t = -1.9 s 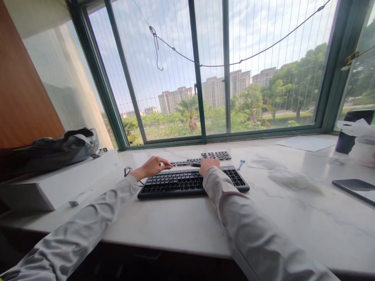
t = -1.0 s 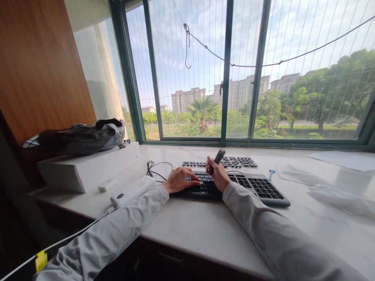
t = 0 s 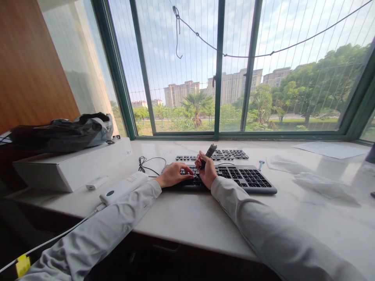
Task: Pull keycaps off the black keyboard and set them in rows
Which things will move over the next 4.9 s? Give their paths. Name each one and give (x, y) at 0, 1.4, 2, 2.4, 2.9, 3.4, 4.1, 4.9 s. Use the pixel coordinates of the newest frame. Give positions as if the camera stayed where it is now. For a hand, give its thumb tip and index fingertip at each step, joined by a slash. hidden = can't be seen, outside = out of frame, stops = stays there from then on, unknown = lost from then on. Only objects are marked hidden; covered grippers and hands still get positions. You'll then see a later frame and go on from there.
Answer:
black keycap puller tool: (209, 155) (205, 153) (201, 153) (197, 154) (196, 156) (197, 156) (211, 148) (195, 161)
left hand: (194, 178)/(193, 174) (192, 176)/(193, 174) (191, 176)/(191, 175) (192, 177)/(190, 175) (193, 177)/(190, 175) (193, 177)/(190, 175) (194, 175)/(192, 172) (188, 168)/(186, 165)
right hand: (200, 149)/(202, 158) (195, 151)/(197, 159) (191, 150)/(197, 162) (188, 152)/(193, 163) (186, 156)/(192, 165) (186, 157)/(191, 166) (199, 148)/(205, 159) (198, 161)/(199, 164)

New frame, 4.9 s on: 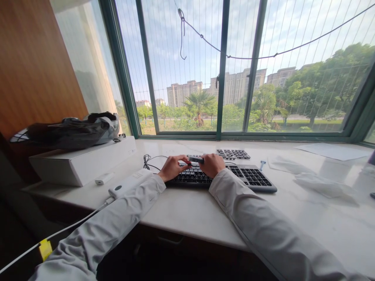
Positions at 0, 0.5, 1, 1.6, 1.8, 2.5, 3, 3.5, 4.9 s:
black keycap puller tool: (197, 160) (197, 161) (195, 163) (194, 164) (194, 164) (193, 164) (195, 164) (193, 167) (196, 165)
left hand: (191, 166)/(189, 163) (191, 166)/(189, 161) (186, 164)/(190, 158) (183, 164)/(191, 160) (183, 164)/(191, 160) (185, 166)/(190, 160) (187, 163)/(188, 159) stops
right hand: (201, 160)/(202, 163) (200, 163)/(200, 163) (198, 164)/(197, 160) (199, 167)/(193, 158) (199, 166)/(194, 159) (199, 166)/(193, 160) (200, 165)/(200, 165) (199, 169)/(199, 168) (202, 166)/(203, 166)

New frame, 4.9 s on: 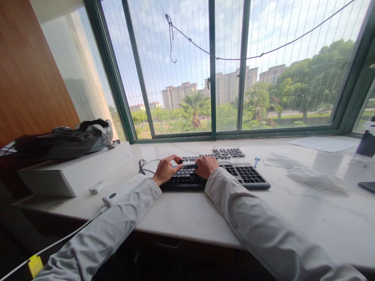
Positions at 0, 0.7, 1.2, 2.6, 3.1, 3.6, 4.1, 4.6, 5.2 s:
black keycap puller tool: (191, 166) (190, 166) (190, 167) (178, 177) stops
black keycap: (180, 162) (179, 162) (178, 162) (192, 147) (200, 153) (199, 155) stops
left hand: (182, 164)/(182, 160) (181, 164)/(178, 162) (181, 166)/(178, 163) (186, 149)/(183, 147) (197, 152)/(195, 152) stops
right hand: (198, 167)/(199, 167) (197, 168)/(197, 166) (197, 168)/(197, 167) (184, 178)/(184, 172) stops

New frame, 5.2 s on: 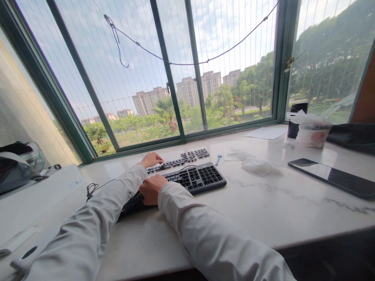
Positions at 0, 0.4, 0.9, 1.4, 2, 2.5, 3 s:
black keycap puller tool: (135, 200) (135, 196) (161, 159) (161, 162) stops
left hand: (164, 162)/(163, 162) (150, 160)/(149, 160) (144, 184)/(146, 184) (146, 194)/(146, 191) stops
right hand: (143, 199)/(144, 192) (145, 194)/(146, 189) (154, 160)/(154, 170) (149, 162)/(153, 170) (149, 163)/(152, 170) stops

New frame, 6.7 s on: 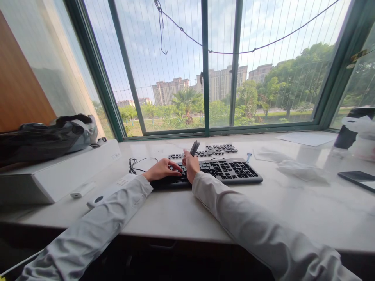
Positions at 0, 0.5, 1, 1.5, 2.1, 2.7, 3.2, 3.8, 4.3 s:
black keycap puller tool: (193, 151) (192, 151) (189, 150) (186, 151) (192, 147) (178, 163) (178, 162) (178, 162) (164, 181)
black keycap: hidden hidden hidden hidden hidden (170, 162) (175, 157) (175, 156) (169, 155)
left hand: (181, 174)/(182, 172) (181, 175)/(182, 172) (181, 175)/(182, 172) (181, 175)/(180, 174) (180, 168)/(179, 166) (173, 164)/(177, 160) (174, 161)/(177, 155) (168, 161)/(175, 155) (171, 157)/(170, 154)
right hand: (184, 149)/(188, 157) (183, 148)/(188, 156) (179, 151)/(185, 160) (175, 156)/(183, 162) (183, 147)/(189, 155) (183, 163)/(182, 159) (184, 163)/(179, 156) (184, 161)/(178, 155) (169, 181)/(173, 177)

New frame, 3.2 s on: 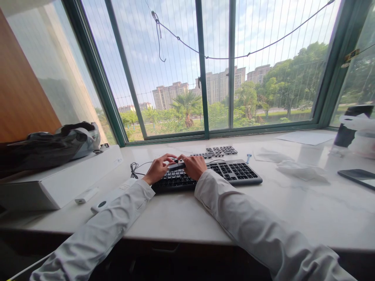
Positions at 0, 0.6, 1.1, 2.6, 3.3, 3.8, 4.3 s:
black keycap puller tool: (178, 165) (178, 165) (165, 184) (164, 188) stops
black keycap: (176, 161) (175, 159) (170, 158) (186, 155) stops
left hand: (175, 164)/(177, 158) (169, 165)/(175, 158) (172, 161)/(171, 157) (188, 154)/(188, 154) stops
right hand: (184, 166)/(179, 159) (184, 164)/(179, 158) (170, 184)/(174, 180) (171, 187)/(172, 183) stops

